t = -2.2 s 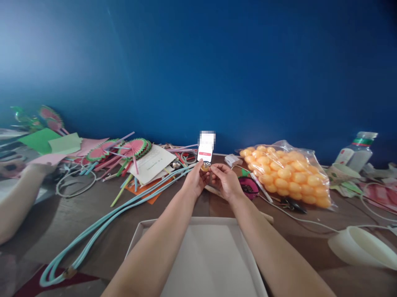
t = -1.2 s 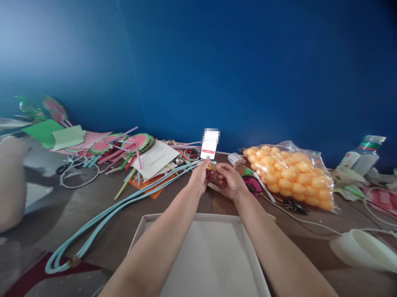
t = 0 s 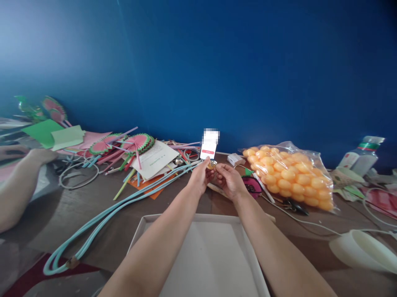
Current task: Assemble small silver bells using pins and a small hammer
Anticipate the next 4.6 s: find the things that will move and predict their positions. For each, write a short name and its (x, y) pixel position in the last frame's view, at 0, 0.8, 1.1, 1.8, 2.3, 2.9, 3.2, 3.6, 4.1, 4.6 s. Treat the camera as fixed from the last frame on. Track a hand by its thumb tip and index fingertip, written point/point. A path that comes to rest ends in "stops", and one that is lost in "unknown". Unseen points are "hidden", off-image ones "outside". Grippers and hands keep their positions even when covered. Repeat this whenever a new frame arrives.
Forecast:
small silver bell with yellow ball: (212, 164) (212, 165) (212, 164) (214, 165) (213, 164) (198, 160) (197, 160) (203, 163) stops
small wooden-handled hammer: (240, 201) (240, 201) (240, 201) (240, 201) (240, 201) (240, 203) (240, 196) (241, 188) stops
left hand: (210, 156)/(212, 163) (210, 156)/(213, 163) (210, 156)/(212, 163) (213, 156)/(214, 164) (210, 156)/(213, 163) (193, 154)/(199, 158) (191, 155)/(198, 158) (199, 157)/(206, 162) stops
right hand: (217, 165)/(217, 169) (216, 166)/(217, 169) (216, 166)/(218, 169) (215, 166)/(219, 167) (216, 164)/(218, 168) (212, 188)/(214, 185) (217, 174)/(217, 175) (218, 167)/(219, 165) stops

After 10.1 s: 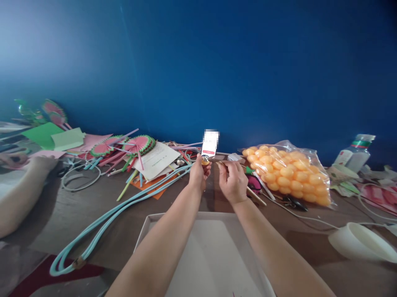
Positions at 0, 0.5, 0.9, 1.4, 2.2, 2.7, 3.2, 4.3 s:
small silver bell with yellow ball: (205, 161) (205, 161) (206, 161) (196, 161) (205, 159) (212, 162) (217, 163) (221, 162)
small wooden-handled hammer: (242, 183) (242, 183) (242, 184) (244, 185) (242, 199) stops
left hand: (199, 154)/(207, 159) (199, 154)/(207, 159) (199, 154)/(206, 159) (189, 155)/(197, 158) (200, 152)/(208, 157) (207, 154)/(213, 159) (213, 155)/(220, 161) (215, 157)/(220, 163)
right hand: (220, 166)/(220, 164) (220, 166)/(220, 164) (220, 166)/(219, 164) (218, 168)/(219, 167) (215, 183)/(215, 182) (218, 167)/(220, 158) (217, 168)/(220, 158) (220, 166)/(224, 157)

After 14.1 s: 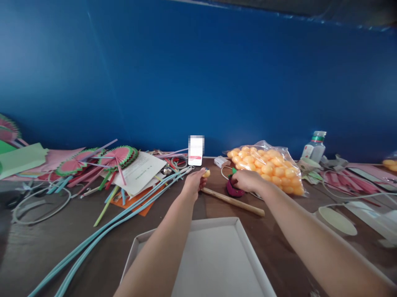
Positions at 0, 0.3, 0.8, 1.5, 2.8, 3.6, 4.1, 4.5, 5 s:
right hand: (237, 186)/(235, 187) (238, 186)/(235, 187) (237, 187)/(235, 187) (238, 178)/(236, 179) (212, 167)/(209, 166) (211, 173)/(209, 171) stops

